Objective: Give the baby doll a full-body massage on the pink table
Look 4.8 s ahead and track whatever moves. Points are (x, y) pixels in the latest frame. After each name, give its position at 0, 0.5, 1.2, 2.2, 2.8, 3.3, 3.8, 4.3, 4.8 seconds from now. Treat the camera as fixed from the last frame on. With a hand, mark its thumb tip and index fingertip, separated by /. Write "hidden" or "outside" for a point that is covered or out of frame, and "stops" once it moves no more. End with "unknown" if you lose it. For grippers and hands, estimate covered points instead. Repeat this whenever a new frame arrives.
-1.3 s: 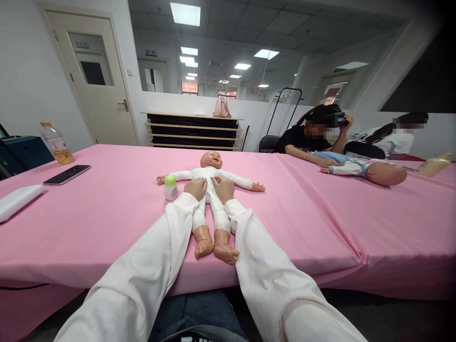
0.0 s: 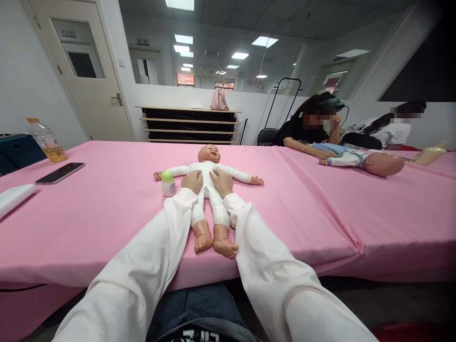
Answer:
left hand: (201, 173)/(202, 172) (197, 168)/(198, 164) (190, 172)/(192, 166) (186, 173)/(181, 163) (189, 172)/(189, 165) (190, 172)/(190, 166) (189, 173)/(190, 166) (183, 173)/(183, 165) (184, 174)/(182, 166)
right hand: (211, 172)/(213, 170) (216, 167)/(214, 163) (228, 173)/(226, 169) (233, 173)/(233, 167) (231, 176)/(229, 167) (231, 176)/(228, 169) (232, 176)/(230, 168) (239, 176)/(238, 170) (241, 177)/(242, 171)

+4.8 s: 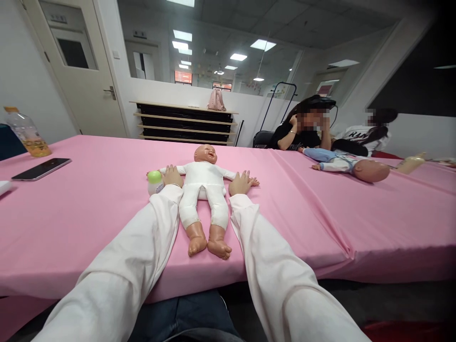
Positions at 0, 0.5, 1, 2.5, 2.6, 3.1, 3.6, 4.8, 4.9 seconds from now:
left hand: (178, 174)/(177, 166) (201, 191)/(203, 179) (197, 194)/(199, 181) (193, 187)/(196, 181) (196, 192)/(196, 182) (196, 197)/(203, 205) (200, 201)/(201, 190) (203, 204)/(203, 210) (203, 204)/(204, 210)
right hand: (236, 179)/(238, 172) (201, 195)/(198, 181) (201, 201)/(197, 184) (206, 192)/(199, 183) (206, 192)/(199, 183) (207, 192)/(200, 183) (206, 192)/(200, 183) (207, 203)/(202, 192) (210, 208)/(203, 199)

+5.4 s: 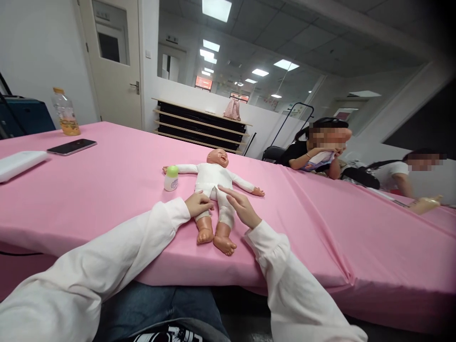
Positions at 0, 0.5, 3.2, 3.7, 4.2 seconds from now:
right hand: (226, 196)/(217, 188) (221, 215)/(212, 206) unknown

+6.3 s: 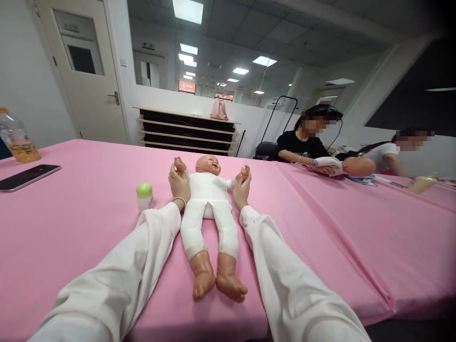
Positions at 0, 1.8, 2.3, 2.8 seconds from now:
left hand: (183, 173)/(176, 163) (178, 199)/(186, 192) (178, 200)/(185, 193) (187, 181)/(186, 172)

